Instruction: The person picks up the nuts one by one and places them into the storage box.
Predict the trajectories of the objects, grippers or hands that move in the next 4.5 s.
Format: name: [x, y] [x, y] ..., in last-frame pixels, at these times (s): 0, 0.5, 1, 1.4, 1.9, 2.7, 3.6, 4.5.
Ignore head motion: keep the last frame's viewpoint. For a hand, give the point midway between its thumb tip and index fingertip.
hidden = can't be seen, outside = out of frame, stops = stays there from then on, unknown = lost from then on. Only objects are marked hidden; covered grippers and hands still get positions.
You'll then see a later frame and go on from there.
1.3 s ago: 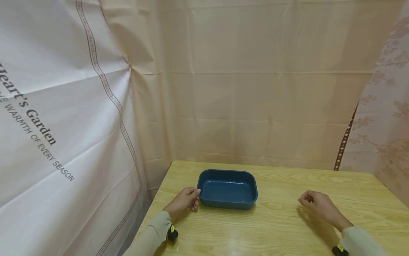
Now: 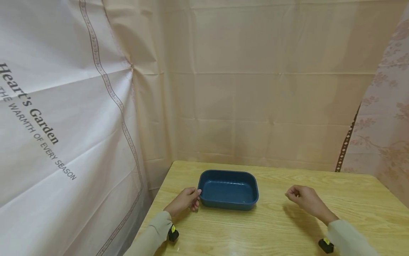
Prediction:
small metal nut: [286, 194] [280, 193] [273, 191] [269, 190] [262, 190] [250, 188] [237, 189] [228, 195]
right hand: [286, 195] [281, 193] [274, 192] [270, 191] [263, 190] [251, 189] [238, 190] [229, 195]

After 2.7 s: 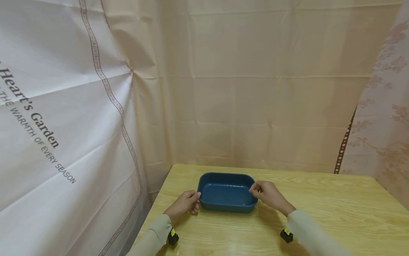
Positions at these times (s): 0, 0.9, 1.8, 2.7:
small metal nut: [249, 191] [236, 191] [228, 197] [225, 200]
right hand: [251, 191] [238, 193] [229, 198] [225, 201]

